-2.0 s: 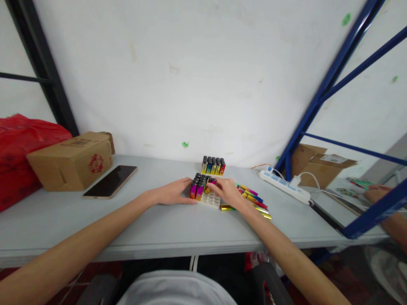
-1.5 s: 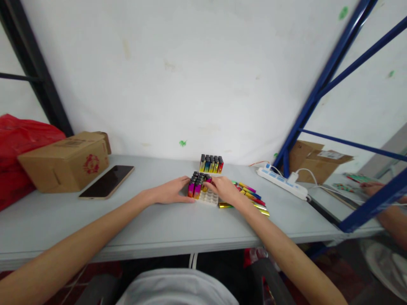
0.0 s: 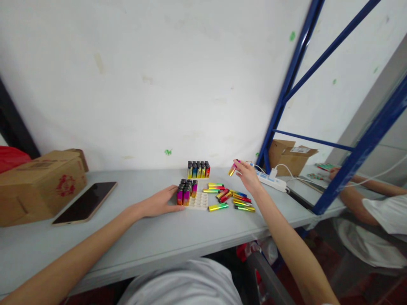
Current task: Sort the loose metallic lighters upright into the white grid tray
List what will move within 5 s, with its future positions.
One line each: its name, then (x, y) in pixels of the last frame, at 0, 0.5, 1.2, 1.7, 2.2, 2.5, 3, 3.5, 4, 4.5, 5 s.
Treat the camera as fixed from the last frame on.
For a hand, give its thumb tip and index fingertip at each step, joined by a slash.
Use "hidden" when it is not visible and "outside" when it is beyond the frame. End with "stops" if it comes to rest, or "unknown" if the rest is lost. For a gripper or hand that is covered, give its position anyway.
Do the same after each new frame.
purple and gold lighter: (233, 169) (212, 172) (203, 181) (194, 192) stops
green and gold lighter: (245, 208) (245, 208) (245, 208) (245, 208) (245, 208) (245, 208) (237, 203) (234, 205) (236, 195) (210, 187) (206, 180)
right hand: (234, 161)/(232, 163) (203, 168)/(209, 178) (196, 182)/(203, 190) (190, 193)/(197, 197) (220, 186)/(223, 188) (245, 204)/(243, 199) (244, 204)/(239, 198) (238, 209)/(234, 203) (240, 197)/(238, 197) (209, 181)/(207, 184) (203, 169)/(209, 182)

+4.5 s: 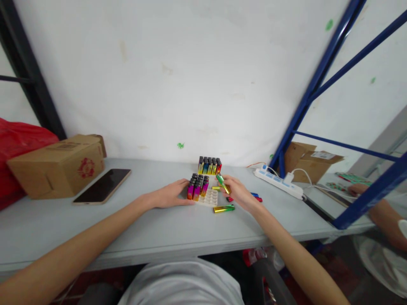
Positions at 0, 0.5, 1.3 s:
green and gold lighter: (223, 184) (218, 176) (219, 180)
right hand: (220, 178)/(218, 180) (215, 165)/(219, 179) (216, 169)/(218, 183)

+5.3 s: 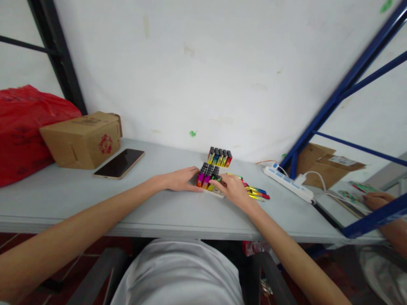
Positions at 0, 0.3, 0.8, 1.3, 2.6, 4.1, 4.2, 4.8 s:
green and gold lighter: hidden hidden (227, 180) (227, 180) (229, 164) (215, 172) stops
green and gold lighter: hidden hidden (238, 179) (238, 179) (238, 179) (238, 179) (238, 179) (230, 175)
right hand: (210, 181)/(218, 187) (206, 183)/(217, 188) (235, 175)/(236, 177) (235, 175)/(235, 176) (228, 158)/(229, 168) (231, 173)/(230, 173) (233, 179)/(232, 177) (234, 178)/(232, 176)

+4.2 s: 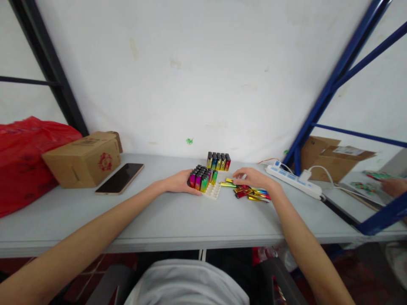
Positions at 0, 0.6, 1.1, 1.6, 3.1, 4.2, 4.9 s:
red and gold lighter: (233, 180) (237, 178) (239, 171) (233, 168) (217, 179) (213, 179) (213, 179)
red and gold lighter: (241, 189) (241, 189) (241, 189) (241, 189) (241, 189) (241, 189) (240, 169)
right hand: (234, 182)/(233, 180) (234, 181)/(233, 179) (237, 175)/(235, 168) (231, 160)/(230, 166) (215, 173)/(222, 182) (237, 169)/(238, 172) (235, 171)/(234, 172)

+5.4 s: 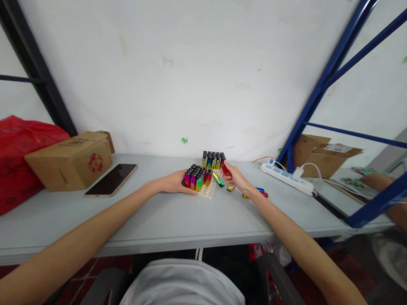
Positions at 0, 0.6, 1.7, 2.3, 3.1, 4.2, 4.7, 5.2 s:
red and gold lighter: (226, 170) (225, 170) (207, 180) (207, 180) (207, 180) (207, 180) (207, 180) hidden
red and gold lighter: (231, 187) (231, 187) (231, 187) (232, 185) (223, 183) stops
blue and gold lighter: hidden hidden hidden hidden (234, 183) (227, 172) (225, 169) (209, 182)
gold metallic lighter: (251, 196) (251, 196) (251, 196) (242, 192) (233, 191) stops
right hand: (222, 162)/(226, 174) (223, 160)/(220, 174) (219, 169)/(225, 178) (240, 197)/(236, 181) (240, 184)/(239, 181) (219, 170)/(228, 180) (218, 170)/(220, 177) (210, 176)/(215, 184)

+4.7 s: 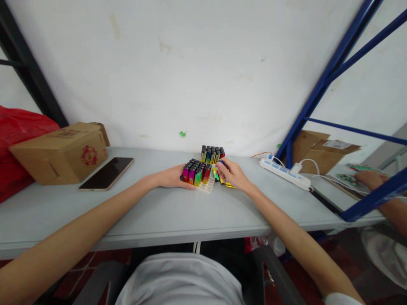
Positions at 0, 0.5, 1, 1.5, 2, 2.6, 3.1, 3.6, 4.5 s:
green and gold lighter: (216, 174) (216, 174) (216, 174) (216, 175) (223, 167) (229, 163) hidden hidden (206, 180)
blue and gold lighter: (224, 164) (208, 177) (204, 177) stops
right hand: (217, 165)/(219, 172) (209, 171)/(214, 179) (216, 165)/(220, 175) (215, 181)/(209, 173) (217, 173)/(214, 167) (229, 152)/(233, 170) unknown

